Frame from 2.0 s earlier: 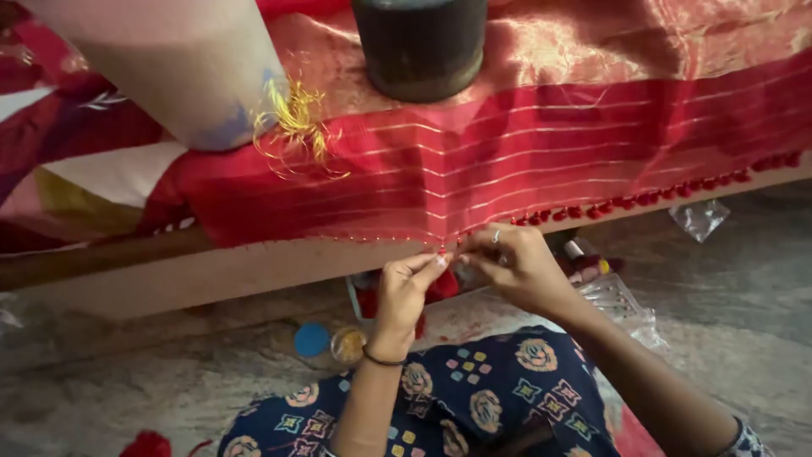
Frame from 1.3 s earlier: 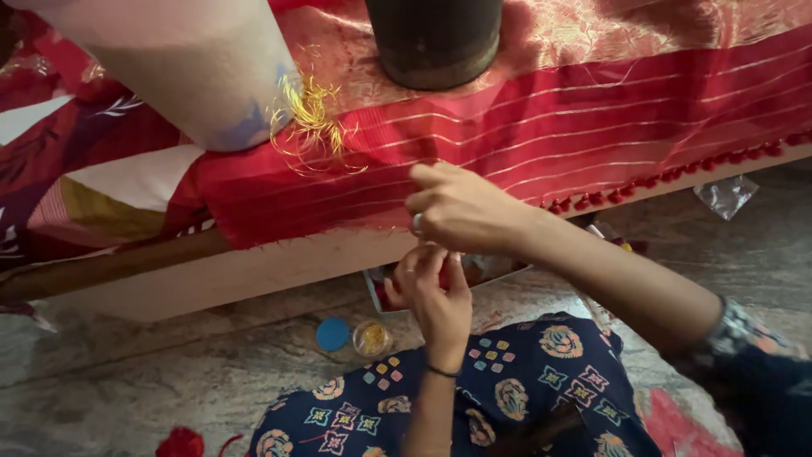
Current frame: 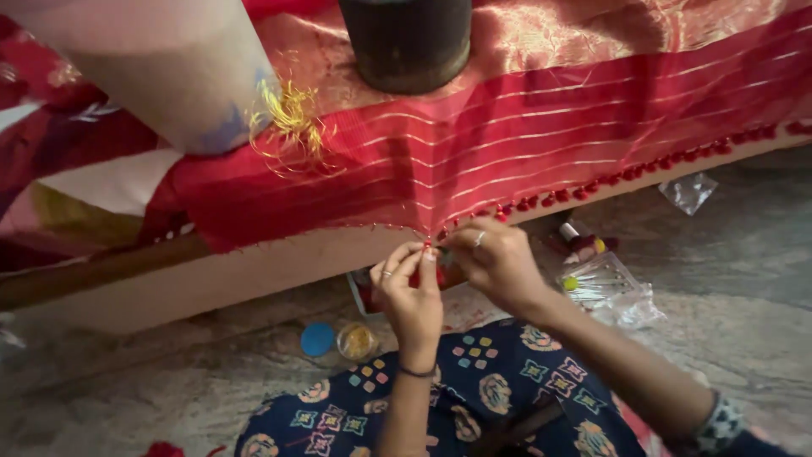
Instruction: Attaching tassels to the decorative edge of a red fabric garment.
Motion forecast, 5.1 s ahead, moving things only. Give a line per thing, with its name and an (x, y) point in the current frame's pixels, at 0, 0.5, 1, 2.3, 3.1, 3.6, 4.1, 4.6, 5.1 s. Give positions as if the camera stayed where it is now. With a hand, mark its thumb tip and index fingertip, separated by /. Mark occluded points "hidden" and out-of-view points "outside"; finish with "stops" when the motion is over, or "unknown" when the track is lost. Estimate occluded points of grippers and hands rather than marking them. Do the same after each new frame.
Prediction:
red fabric with gold stripes: (476, 140) (475, 142) (473, 141) (480, 147) (475, 150) (468, 151) stops
right hand: (451, 254)/(438, 241) (461, 268)/(454, 257) (448, 244)/(444, 237) (455, 256)/(446, 239) (445, 292)/(439, 280) (452, 257)/(444, 255) (454, 267)/(454, 259) (453, 247)/(447, 247) (438, 236)/(434, 240)

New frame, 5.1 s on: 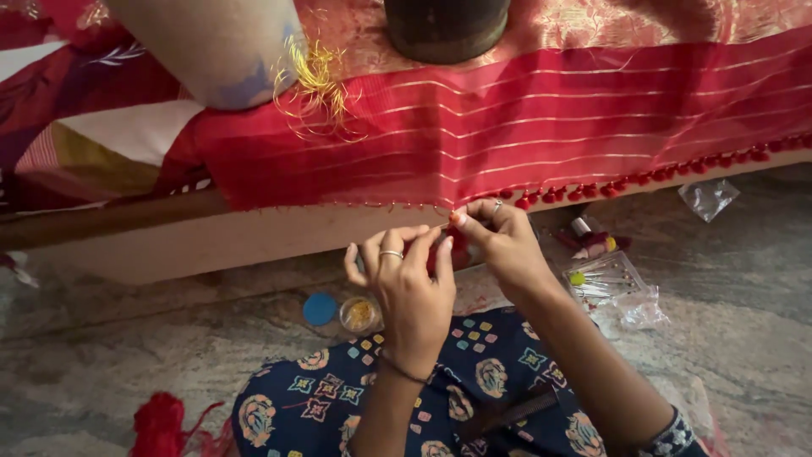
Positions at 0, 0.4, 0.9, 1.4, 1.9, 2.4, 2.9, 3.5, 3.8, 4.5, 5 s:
red fabric with gold stripes: (501, 124) (512, 117) (533, 123) (555, 114) (552, 110) (531, 111) (528, 111) (518, 113) (524, 115) (549, 111) (572, 110)
red thread tassel: (454, 235) (461, 229) (470, 237) (473, 241) (470, 240) (461, 237) (462, 239) (466, 236) (465, 241) (484, 239) (480, 238)
left hand: (450, 240)/(438, 233) (466, 243)/(453, 219) (463, 231)/(460, 224) (464, 225)/(462, 219) (463, 221)/(462, 220) (447, 227)/(452, 231) (455, 223)/(454, 216) (454, 223)/(450, 220) (453, 223)/(455, 223) (463, 213)/(488, 230) (464, 190)/(468, 220)
right hand: (457, 215)/(452, 219) (472, 214)/(465, 218) (482, 222)/(473, 224) (481, 226)/(484, 219) (481, 229)/(480, 218) (478, 230)/(479, 232) (471, 221)/(474, 196) (483, 216)/(482, 204) (473, 230)/(476, 226) (499, 205)/(498, 204) (503, 212)/(506, 209)

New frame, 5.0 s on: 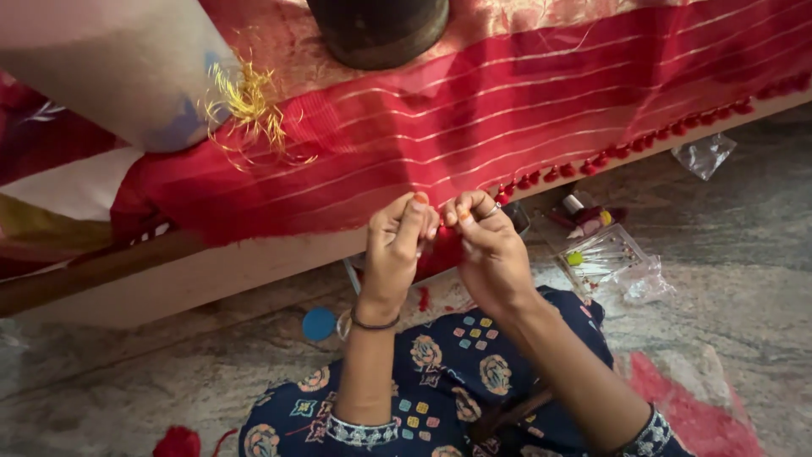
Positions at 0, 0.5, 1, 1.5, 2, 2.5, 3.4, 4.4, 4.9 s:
red thread tassel: (441, 244) (436, 239) (429, 233) (428, 220) (421, 239) (417, 243) (441, 221) (429, 245) (441, 203)
large metal scissors: hidden hidden outside (572, 414) (516, 320) (517, 320) (549, 298) (528, 240) (598, 296)
left hand: (418, 197)/(428, 227) (427, 225)/(426, 222) (401, 229)/(405, 229) (399, 225)/(404, 223) (395, 244)/(398, 243) (392, 248)/(395, 246) (434, 204)/(443, 202) (427, 243)/(439, 249) (394, 234)/(397, 234)
right hand: (461, 214)/(464, 210) (447, 236)/(450, 227) outside outside/(608, 456) (565, 364)/(566, 383) (558, 360)/(573, 382) (588, 345)/(589, 352) (569, 297)/(606, 274) (612, 329)/(620, 321)

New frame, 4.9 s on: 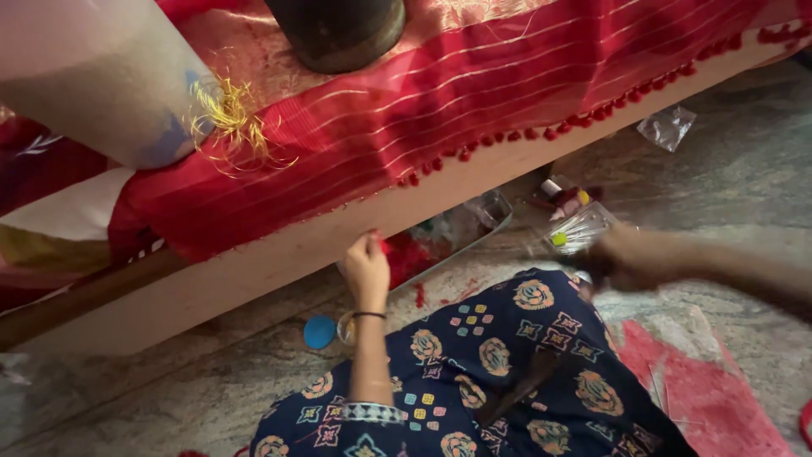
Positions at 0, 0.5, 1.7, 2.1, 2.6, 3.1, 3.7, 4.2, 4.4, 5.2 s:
large metal scissors: (577, 264) outside (564, 436) stops
long red thread bundle: (793, 379) (793, 379) (793, 379) (793, 379) outside outside (546, 325) (446, 398) (454, 409) (467, 440)
left hand: (373, 234)/(376, 233) (384, 193)/(391, 190) (390, 196)/(393, 196) (381, 212)/(379, 202) (492, 287)/(495, 280) (691, 369)/(696, 372) (446, 317)/(455, 323) (323, 440)/(334, 438) (379, 410)/(356, 393) (564, 440)/(558, 422)
right hand: (588, 290)/(596, 281) outside outside/(590, 454) (780, 403)/(786, 398) (793, 399)/(790, 398) outside (603, 333)/(602, 345) (554, 358)/(545, 359) (523, 383)/(517, 374) (561, 432)/(552, 422)

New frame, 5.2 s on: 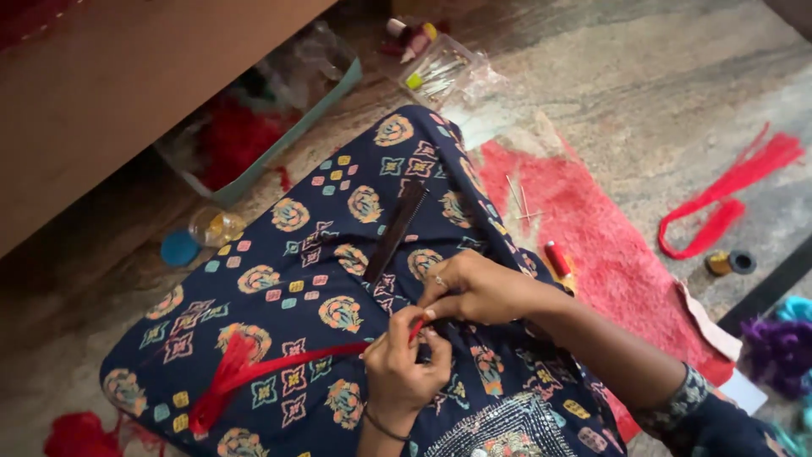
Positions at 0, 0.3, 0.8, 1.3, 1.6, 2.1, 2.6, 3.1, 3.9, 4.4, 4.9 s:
long red thread bundle: (298, 361) (302, 354) (259, 378) (253, 394) (246, 379) (253, 364) (253, 361) (239, 379) (239, 406) (230, 429) outside
steel needle: (527, 216) (527, 216) (526, 233) (430, 216) (394, 258) (370, 271) (413, 282) (384, 287) (378, 320) (363, 337) (393, 341)
left hand: (433, 324)/(424, 309) (419, 316)/(409, 309) (370, 295)/(365, 285) (364, 293)/(364, 283) (360, 294)/(366, 290) (359, 297)/(363, 293) (376, 301)/(378, 297) (368, 294)/(372, 293) (349, 298)/(356, 295) (326, 292)/(340, 293) (368, 326)/(355, 309)
right hand: (430, 317)/(422, 310) (427, 312)/(421, 308) (545, 231)/(547, 229) (447, 235)/(447, 223) (407, 270)/(399, 259) (392, 276)/(385, 269) (411, 287)/(410, 291) (396, 292)/(408, 300) (369, 301)/(358, 289) (353, 293)/(351, 291) (370, 301)/(371, 302)

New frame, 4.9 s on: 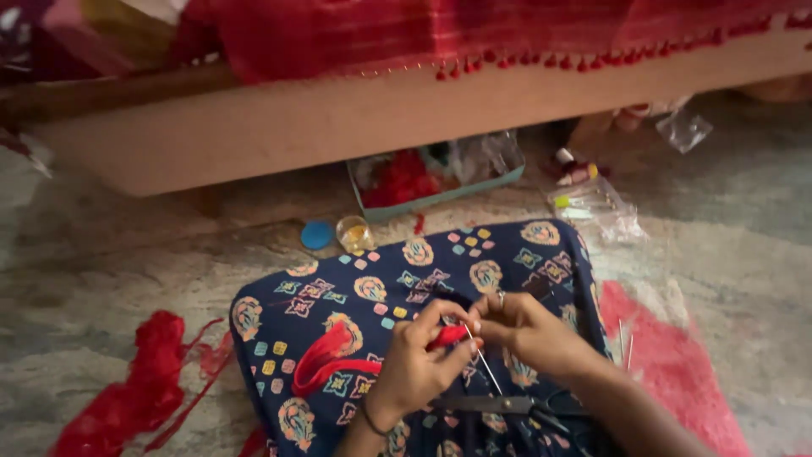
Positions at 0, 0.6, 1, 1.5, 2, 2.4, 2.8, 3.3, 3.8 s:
long red thread bundle: (340, 366) (334, 368) (340, 366) (425, 355) (456, 287) (453, 258) (464, 218) (470, 219) (459, 227)
steel needle: (483, 361) (485, 375) (460, 340) (464, 328) (513, 245) (471, 209) (473, 186) (474, 185) (470, 198)
left hand: (472, 337)/(467, 319) (475, 363)/(453, 339) (447, 313)/(449, 313) (426, 247)/(434, 252) (405, 304)/(391, 270) (469, 216)/(460, 200) (463, 190)/(457, 190) (461, 189)/(456, 192) (447, 192)/(450, 188)
right hand: (473, 323)/(469, 327) (471, 332)/(466, 334) (462, 328)/(450, 336) (480, 338)/(475, 352) (518, 249)/(528, 260) (480, 219)/(503, 226) (481, 196)/(505, 208) (482, 193)/(497, 201) (476, 208)/(495, 216)

